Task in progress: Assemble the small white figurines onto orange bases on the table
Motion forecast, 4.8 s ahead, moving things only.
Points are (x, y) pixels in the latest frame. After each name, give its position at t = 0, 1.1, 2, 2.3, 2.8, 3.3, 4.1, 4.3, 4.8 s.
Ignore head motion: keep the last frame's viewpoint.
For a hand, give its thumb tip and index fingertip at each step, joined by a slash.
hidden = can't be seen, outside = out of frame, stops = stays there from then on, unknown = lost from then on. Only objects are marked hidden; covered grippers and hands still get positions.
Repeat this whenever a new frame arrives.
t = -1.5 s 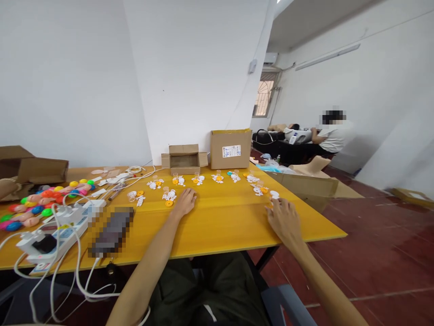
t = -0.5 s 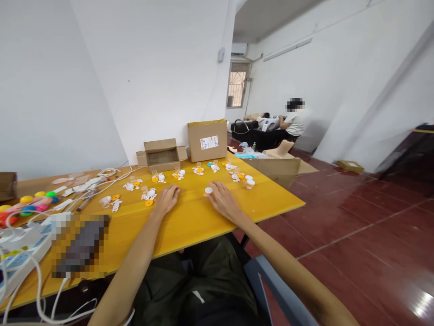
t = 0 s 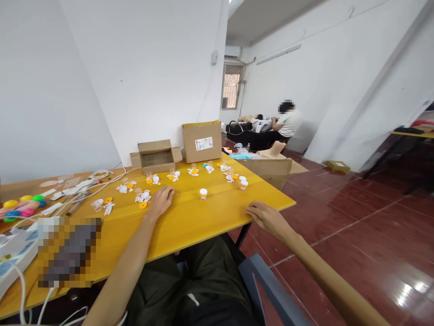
small clear cup with white lid: (203, 194) (203, 194) (203, 194) (203, 194) (203, 194) (203, 194) (185, 198) (183, 197) (130, 184)
left hand: (172, 191)/(175, 193) (172, 195)/(176, 195) (173, 195)/(176, 195) (172, 195)/(176, 194) (172, 195)/(176, 195) (172, 195)/(176, 194) (182, 198)/(186, 194) (186, 203)/(189, 194) (133, 180)/(137, 176)
right hand: (249, 210)/(245, 214) (258, 212)/(244, 212) (261, 212)/(246, 213) (244, 198)/(239, 202) (237, 183)/(232, 185) (234, 178)/(230, 180) (183, 199)/(185, 200) (179, 196)/(181, 197) (153, 199)/(155, 190)

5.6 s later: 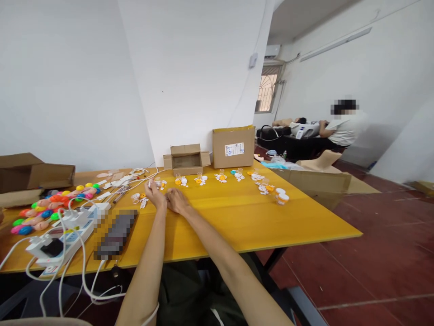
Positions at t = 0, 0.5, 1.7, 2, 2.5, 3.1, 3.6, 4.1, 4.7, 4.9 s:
small clear cup with white lid: (151, 185) (155, 185) (181, 190) (183, 191) (183, 191) (183, 192) (187, 195) (191, 196) stops
bunch of white figurine parts with orange base: (169, 197) (176, 195) (235, 188) (237, 188) (238, 188) (241, 191) stops
left hand: (149, 181)/(154, 180) (155, 180)/(158, 181) (187, 192)/(186, 190) (188, 193)/(188, 190) (189, 192)/(188, 190) (190, 193)/(187, 192) (192, 199)/(190, 195) (197, 201)/(195, 196) stops
right hand: (164, 200)/(163, 201) (173, 198)/(172, 198) (229, 190)/(226, 189) (230, 189)/(228, 188) (231, 189)/(228, 188) (234, 181)/(230, 177) (219, 188)/(214, 182) (196, 198)/(195, 194) (192, 194)/(195, 197) (192, 197)/(191, 195)

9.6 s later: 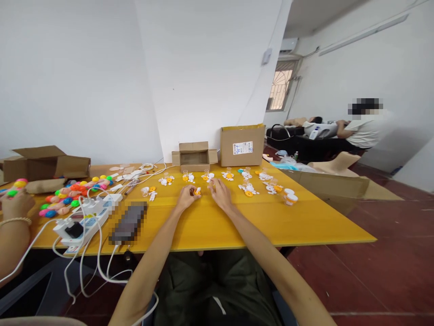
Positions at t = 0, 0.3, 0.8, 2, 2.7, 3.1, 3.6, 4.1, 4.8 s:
left hand: (200, 197)/(197, 193) (199, 197)/(197, 192) (199, 197)/(198, 190) (200, 191)/(198, 190) (200, 194)/(200, 194) (197, 190)/(199, 189) (196, 189)/(197, 187) (202, 192)/(201, 187) (204, 193)/(202, 189)
right hand: (208, 189)/(206, 183) (208, 193)/(204, 186) (207, 190)/(204, 186) (195, 197)/(195, 191) (197, 198)/(197, 195) (198, 197)/(197, 191) (194, 203)/(197, 196) (199, 190)/(199, 194) (201, 189)/(203, 195)

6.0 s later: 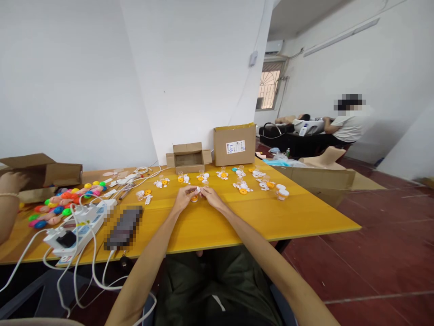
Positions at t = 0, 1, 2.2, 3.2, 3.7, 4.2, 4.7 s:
small white figurine: (197, 190) (199, 190) (206, 188) (197, 189) (197, 191) (198, 191) (193, 189)
left hand: (200, 193)/(199, 191) (200, 193)/(199, 195) (202, 196)/(205, 197) (199, 190)/(197, 190) (201, 192)/(199, 191) (201, 192)/(200, 191) (196, 191)/(196, 190)
right hand: (196, 187)/(199, 197) (197, 188)/(199, 197) (204, 184)/(204, 189) (196, 190)/(198, 189) (198, 190)/(199, 195) (198, 188)/(200, 195) (202, 185)/(201, 190)

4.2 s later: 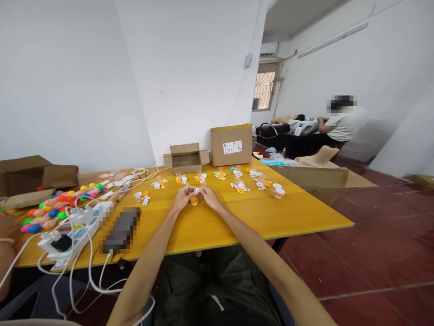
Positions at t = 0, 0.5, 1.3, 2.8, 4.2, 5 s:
left hand: (199, 193)/(198, 191) (193, 191)/(194, 190) (193, 195)/(193, 193) (188, 191)/(192, 189) (197, 201)/(200, 193) (197, 202)/(199, 198)
right hand: (196, 188)/(198, 196) (200, 185)/(199, 191) (206, 194)/(202, 192) (193, 202)/(195, 201) (201, 185)/(202, 188) (198, 194)/(197, 196)

